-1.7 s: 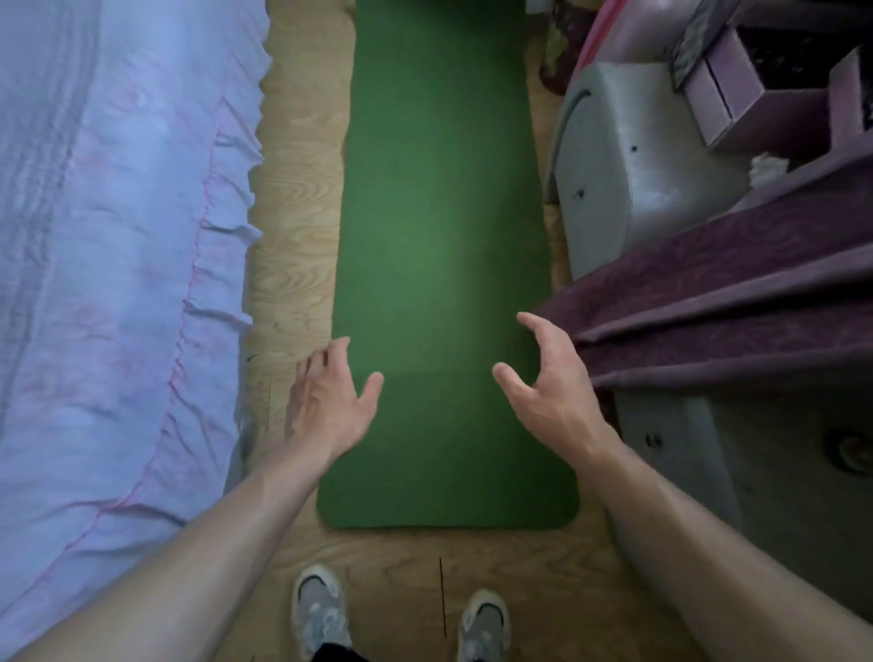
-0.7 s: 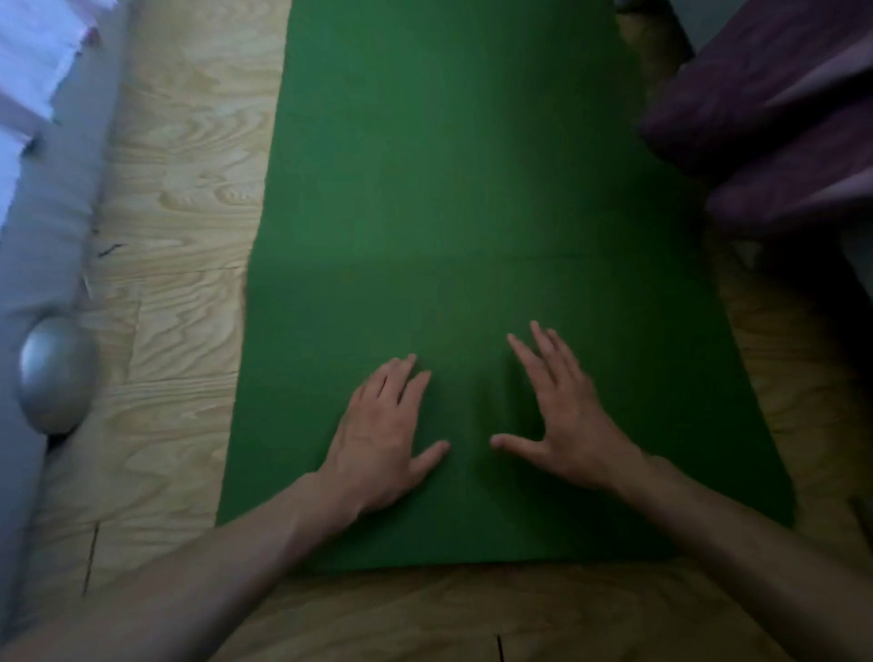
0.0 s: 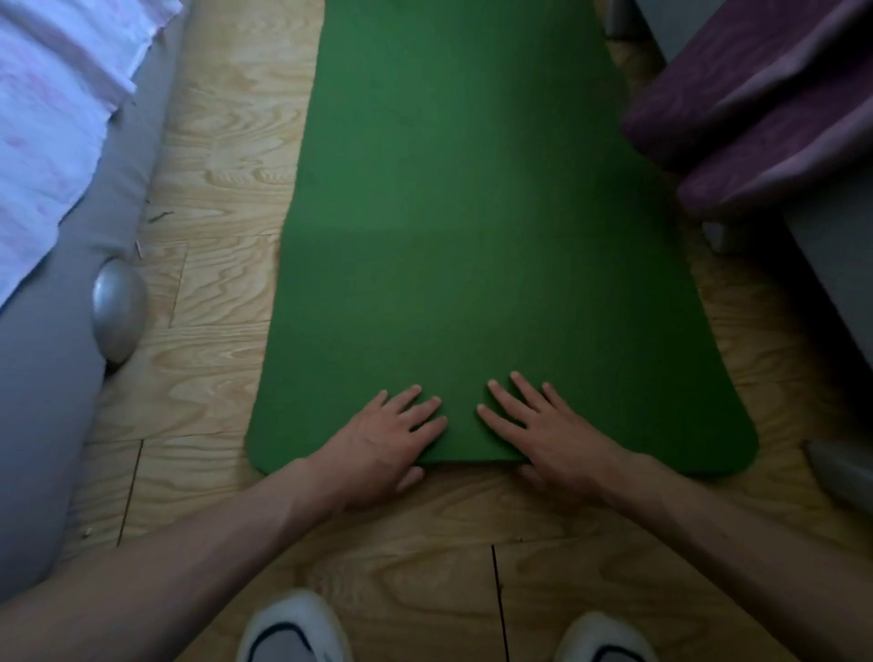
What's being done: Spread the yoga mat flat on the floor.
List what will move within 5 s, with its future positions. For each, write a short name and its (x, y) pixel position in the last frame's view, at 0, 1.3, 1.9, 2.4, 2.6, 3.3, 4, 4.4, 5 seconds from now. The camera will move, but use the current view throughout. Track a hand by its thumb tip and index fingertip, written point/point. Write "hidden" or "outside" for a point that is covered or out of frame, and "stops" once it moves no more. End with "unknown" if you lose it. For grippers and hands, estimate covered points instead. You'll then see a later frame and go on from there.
green yoga mat: (480, 218) (468, 200) (479, 257) (464, 251) (486, 286) (485, 338) (459, 197) stops
left hand: (422, 466)/(446, 410) (444, 448)/(433, 445) (448, 409)/(435, 409) (431, 487)/(447, 430) (423, 494)/(414, 478) (489, 533)/(468, 479) (446, 419)/(427, 330) (456, 39)/outside unknown
right hand: (511, 462)/(475, 396) (508, 442)/(486, 436) (503, 411)/(488, 399) (507, 432)/(509, 387) (529, 492)/(490, 434) (498, 548)/(479, 478) (486, 414)/(496, 332) (577, 97)/(611, 0) unknown

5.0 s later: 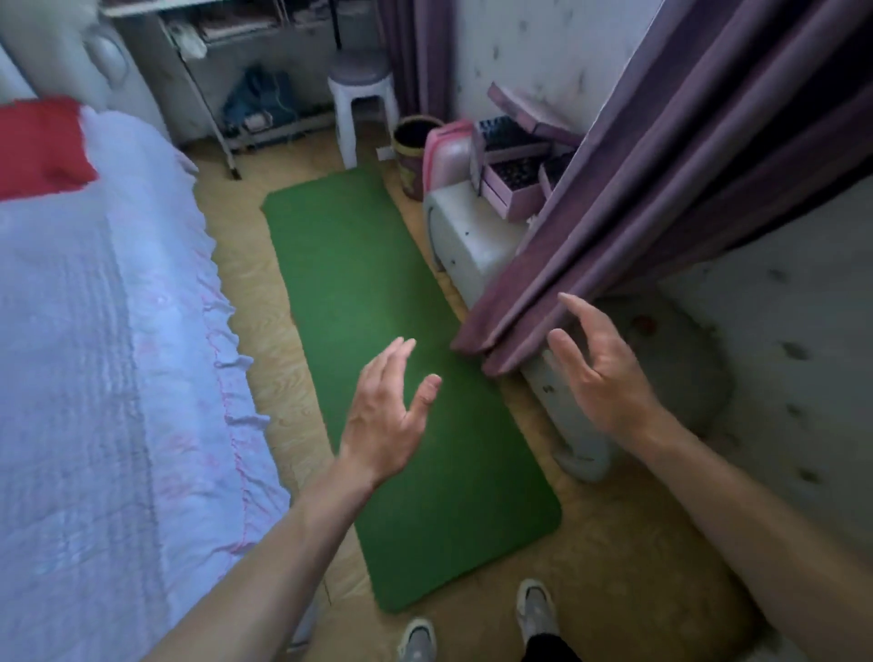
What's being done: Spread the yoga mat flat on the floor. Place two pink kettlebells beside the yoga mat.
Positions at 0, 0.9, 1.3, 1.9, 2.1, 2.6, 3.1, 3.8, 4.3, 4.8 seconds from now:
pink kettlebell: hidden (684, 458) (684, 458) (684, 458) (684, 458) (682, 451) (680, 459) (777, 416) (842, 388) (572, 389)
left hand: (436, 370)/(409, 340) outside outside (780, 442)/(772, 438) (737, 460)/(729, 452) (697, 465)/(687, 455) (698, 474)/(689, 468) (809, 431)/(794, 421) outside (621, 445)/(596, 429)
right hand: (549, 329)/(557, 293) outside outside (845, 456)/(846, 455) (768, 450)/(775, 451) (692, 445)/(706, 444) (691, 451)/(689, 454) (819, 386)/(821, 401) outside (583, 342)/(606, 350)

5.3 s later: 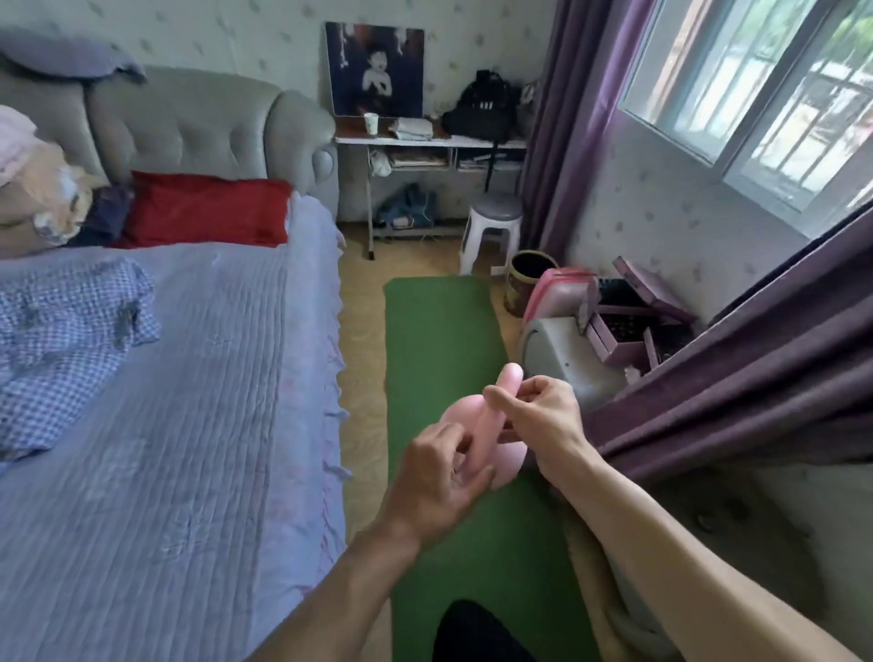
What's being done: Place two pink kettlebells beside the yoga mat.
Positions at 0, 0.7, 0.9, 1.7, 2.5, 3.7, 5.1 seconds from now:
pink kettlebell: (484, 434) (414, 257) (401, 231) (362, 179) (365, 214) (360, 282) (358, 141)
left hand: (500, 462)/(474, 453) (415, 259)/(405, 262) (401, 233)/(392, 228) (358, 177)/(353, 176) (367, 213)/(363, 213) (357, 281)/(355, 278) (391, 115)/(394, 122)
right hand: (483, 394)/(503, 402) (406, 232)/(419, 238) (394, 208)/(407, 214) (359, 160)/(367, 167) (365, 203)/(369, 206) (360, 272)/(363, 275) (399, 118)/(402, 123)

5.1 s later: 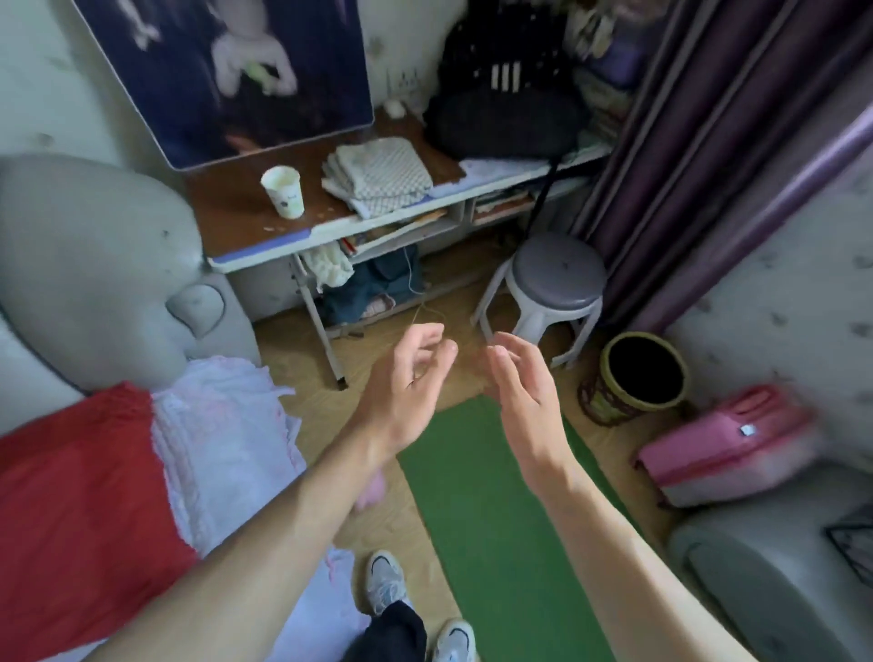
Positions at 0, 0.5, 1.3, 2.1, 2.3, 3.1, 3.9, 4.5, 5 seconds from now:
left hand: (453, 338)/(447, 326) outside unknown
right hand: (493, 349)/(486, 335) outside unknown

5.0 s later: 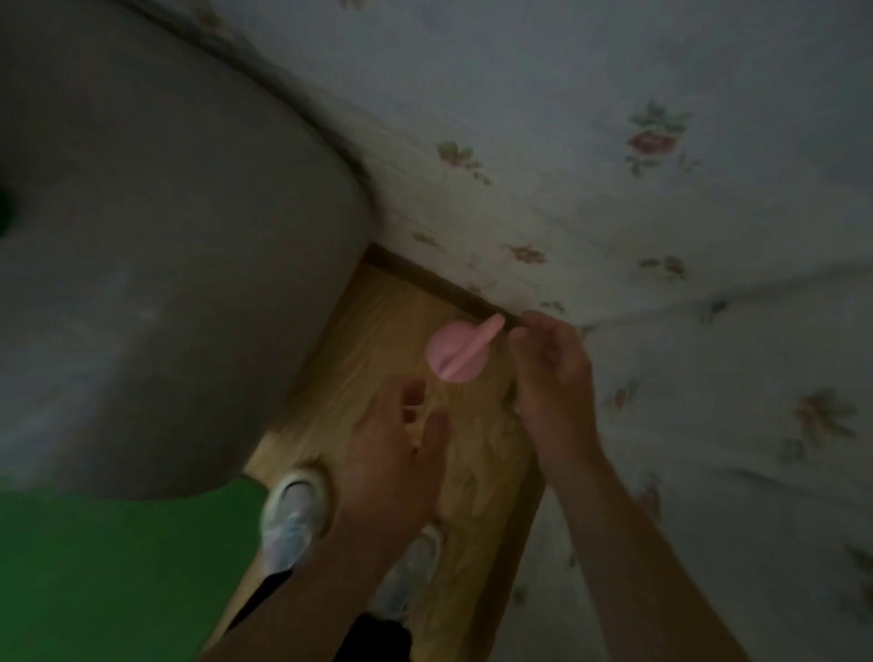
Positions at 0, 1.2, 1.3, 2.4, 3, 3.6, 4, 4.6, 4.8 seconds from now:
pink kettlebell: (460, 349) (398, 347) (373, 330) hidden hidden hidden hidden hidden hidden
left hand: (440, 405)/(430, 384) (397, 383)/(394, 362) (372, 376)/(369, 351) unknown
right hand: (519, 330)/(519, 314) (409, 333)/(440, 312) (384, 310)/(424, 277) unknown

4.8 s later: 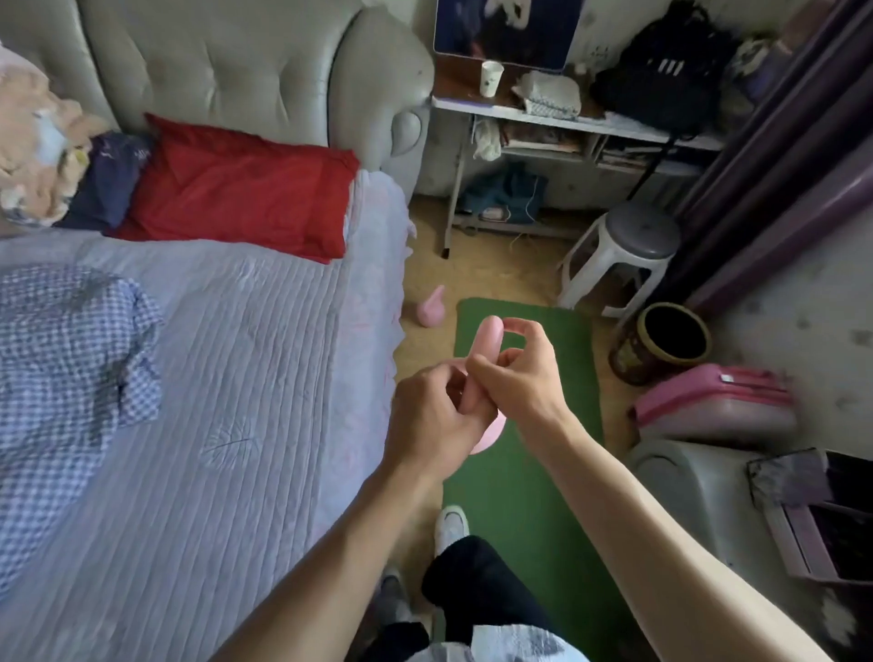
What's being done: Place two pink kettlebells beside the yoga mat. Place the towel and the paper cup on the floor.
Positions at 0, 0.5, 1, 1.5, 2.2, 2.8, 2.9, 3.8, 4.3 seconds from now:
pink kettlebell: (477, 396) (459, 259) (442, 291) (434, 323) (433, 329) (436, 336) (436, 336) (436, 336) hidden
left hand: (494, 382)/(483, 402) (472, 250)/(467, 249) (449, 287)/(443, 292) (437, 322)/(432, 327) (436, 330)/(434, 334) (446, 240)/(447, 251) (451, 210)/(454, 223) (535, 8)/(541, 12) outside
right hand: (471, 364)/(494, 327) (459, 249)/(472, 229) (445, 285)/(453, 272) (436, 319)/(444, 309) (435, 326)/(444, 315) (459, 242)/(462, 250) (470, 209)/(471, 223) outside/(597, 7) outside

